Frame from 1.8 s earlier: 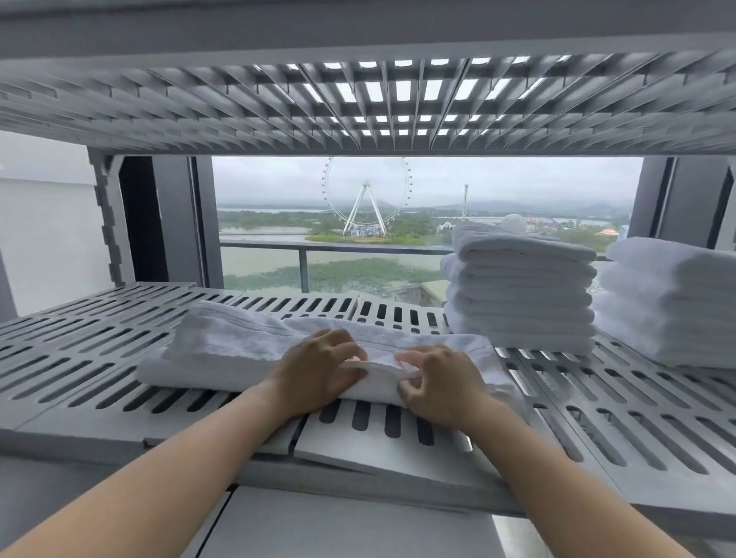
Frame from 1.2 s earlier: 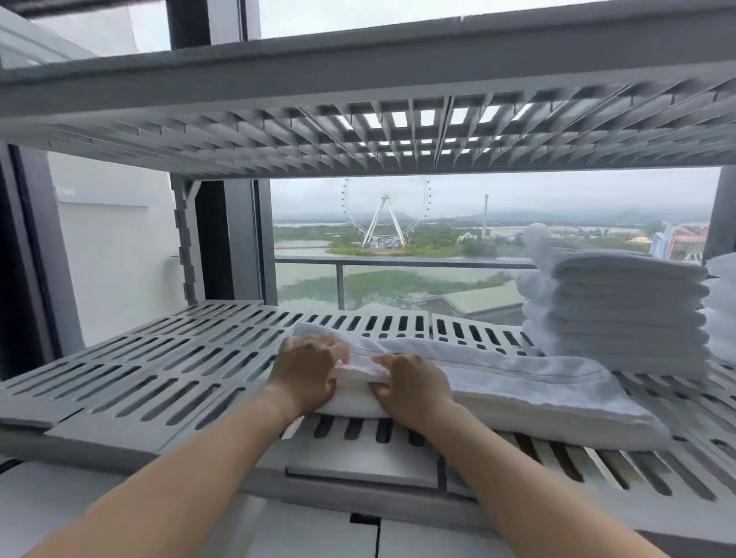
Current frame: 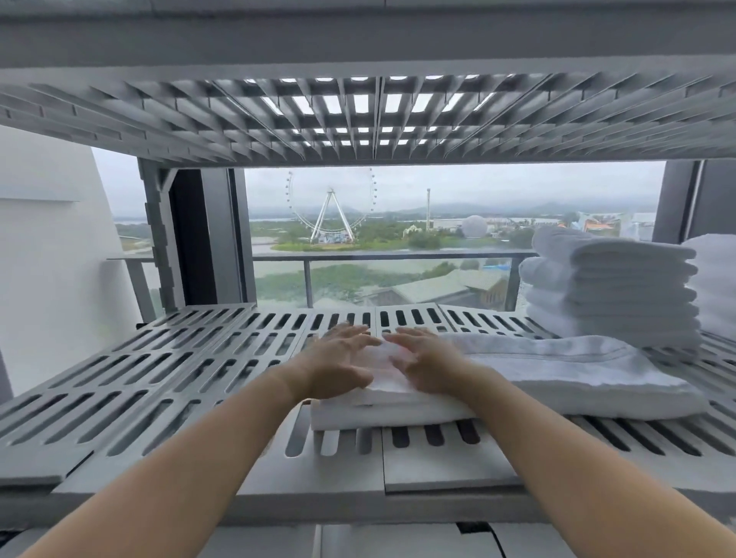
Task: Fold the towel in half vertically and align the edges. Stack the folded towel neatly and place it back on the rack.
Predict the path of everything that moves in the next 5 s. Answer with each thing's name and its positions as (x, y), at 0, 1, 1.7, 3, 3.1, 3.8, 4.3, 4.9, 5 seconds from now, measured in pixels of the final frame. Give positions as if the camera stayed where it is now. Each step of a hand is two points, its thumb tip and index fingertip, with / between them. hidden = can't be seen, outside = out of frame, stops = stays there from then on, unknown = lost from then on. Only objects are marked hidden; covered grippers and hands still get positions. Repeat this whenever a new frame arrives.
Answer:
white towel: (489, 376) (495, 378) (495, 371) (510, 375) (505, 375) (494, 375) (491, 375) (502, 368) (512, 366)
left hand: (368, 378)/(383, 340) (498, 384)/(477, 349) (553, 389)/(535, 368) (416, 404)/(393, 397) (414, 405)/(379, 400) (335, 412)/(371, 384) (325, 378)/(306, 353) (392, 323)/(375, 317) (430, 295)/(404, 278)
right hand: (387, 354)/(380, 333) (512, 366)/(500, 350) (593, 377)/(569, 368) (434, 392)/(428, 378) (415, 394)/(395, 367) (391, 424)/(381, 370) (353, 390)/(360, 388) (492, 370)/(480, 355) (492, 373)/(476, 357)

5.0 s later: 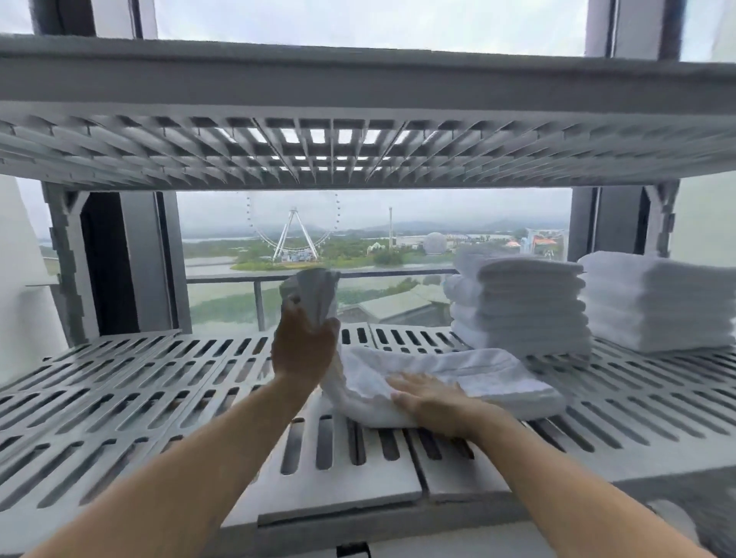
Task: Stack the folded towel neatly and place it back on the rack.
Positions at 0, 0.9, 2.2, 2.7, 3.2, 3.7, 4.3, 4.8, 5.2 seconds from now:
white towel: (408, 382) (461, 371) (464, 370) (463, 374) (467, 379) (455, 383) (464, 383) (473, 383) (475, 383)
left hand: (329, 317)/(306, 302) (473, 364)/(479, 340) (425, 389)/(409, 350) (417, 395)/(439, 338) (457, 342)/(446, 328) (452, 360)/(446, 332) (537, 359)/(486, 321) (522, 369)/(489, 337) (513, 340)/(472, 330)
right hand: (391, 390)/(383, 375) (510, 374)/(494, 359) (451, 393)/(463, 356) (500, 385)/(484, 363) (499, 334)/(483, 325) (501, 331)/(499, 340) (504, 351)/(486, 339) (517, 358)/(495, 339) (507, 345)/(500, 345)

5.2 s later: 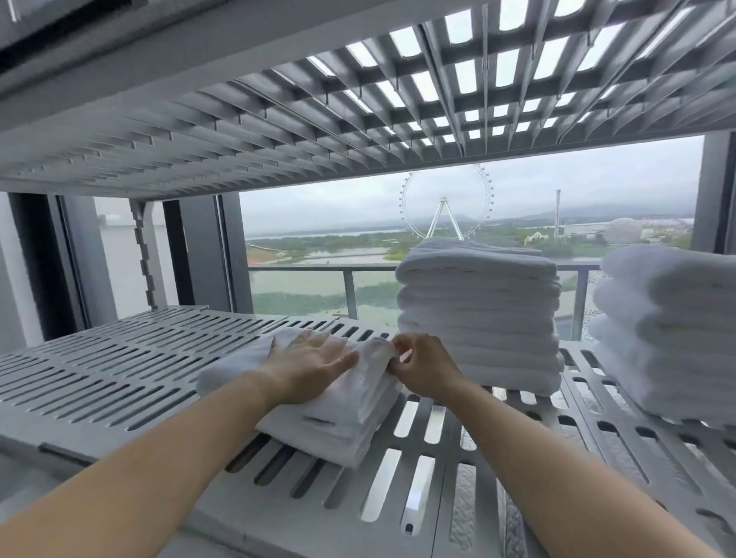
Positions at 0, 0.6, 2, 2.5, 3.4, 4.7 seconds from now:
white towel: (308, 394) (312, 394) (282, 387) (309, 379) (719, 417) outside
left hand: (355, 353)/(349, 336) (310, 335)/(320, 327) (247, 427)/(289, 368) (281, 403)/(309, 349) (599, 446)/(650, 378) outside
right hand: (390, 359)/(385, 358) (347, 321)/(337, 335) (287, 454)/(309, 376) (321, 410)/(338, 370) outside outside

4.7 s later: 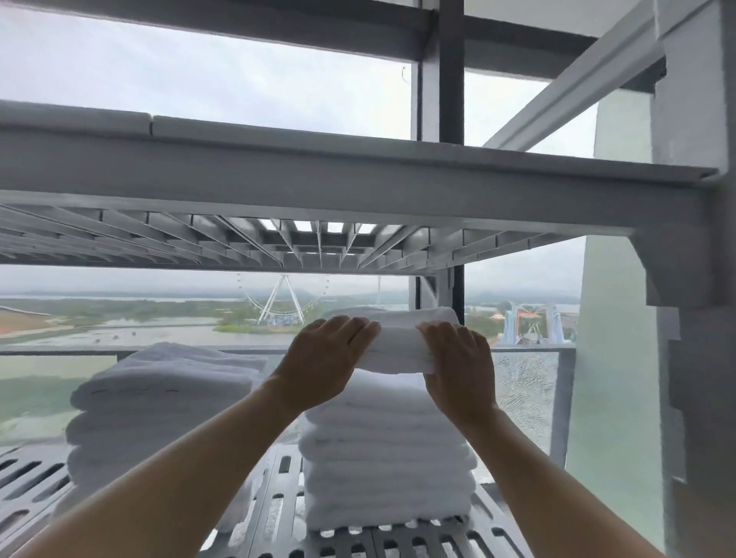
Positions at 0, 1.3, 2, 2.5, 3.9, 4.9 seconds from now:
white towel: (393, 342) (382, 358) (383, 350) (379, 358) (384, 352) (383, 360)
left hand: (346, 358)/(368, 327) (340, 388)/(341, 339) (370, 352)/(374, 340) (336, 396)/(333, 341) (326, 451)/(320, 413) (326, 486)/(319, 417)
right hand: (437, 365)/(423, 332) (412, 379)/(407, 354) (407, 340)/(398, 350) (385, 351)/(383, 352) (359, 393)/(354, 335) (349, 443)/(351, 340)

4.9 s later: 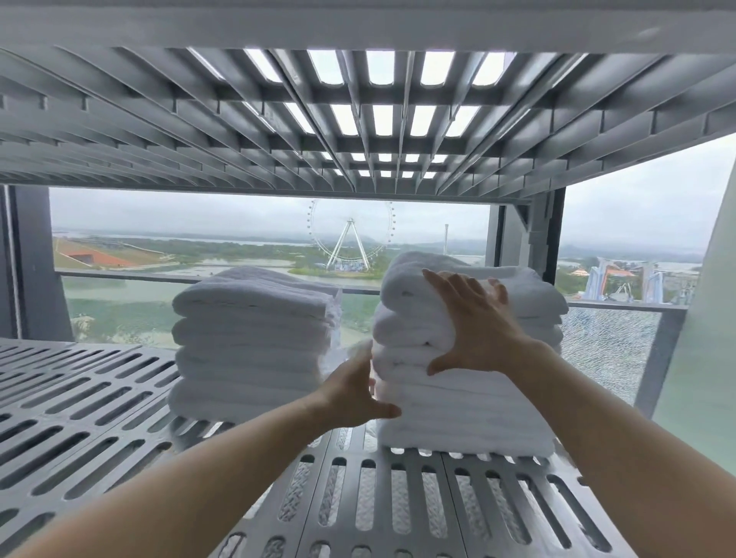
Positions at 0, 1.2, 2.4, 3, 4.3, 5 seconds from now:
left hand: (398, 408)/(393, 342) (405, 410)/(362, 343) (423, 304)/(402, 274) (402, 432)/(379, 344) (408, 432)/(420, 385) (409, 394)/(412, 380)
right hand: (424, 370)/(430, 266) (433, 352)/(450, 275) (487, 352)/(484, 277) (443, 455)/(430, 398) (504, 411)/(496, 381) (515, 398)/(515, 387)

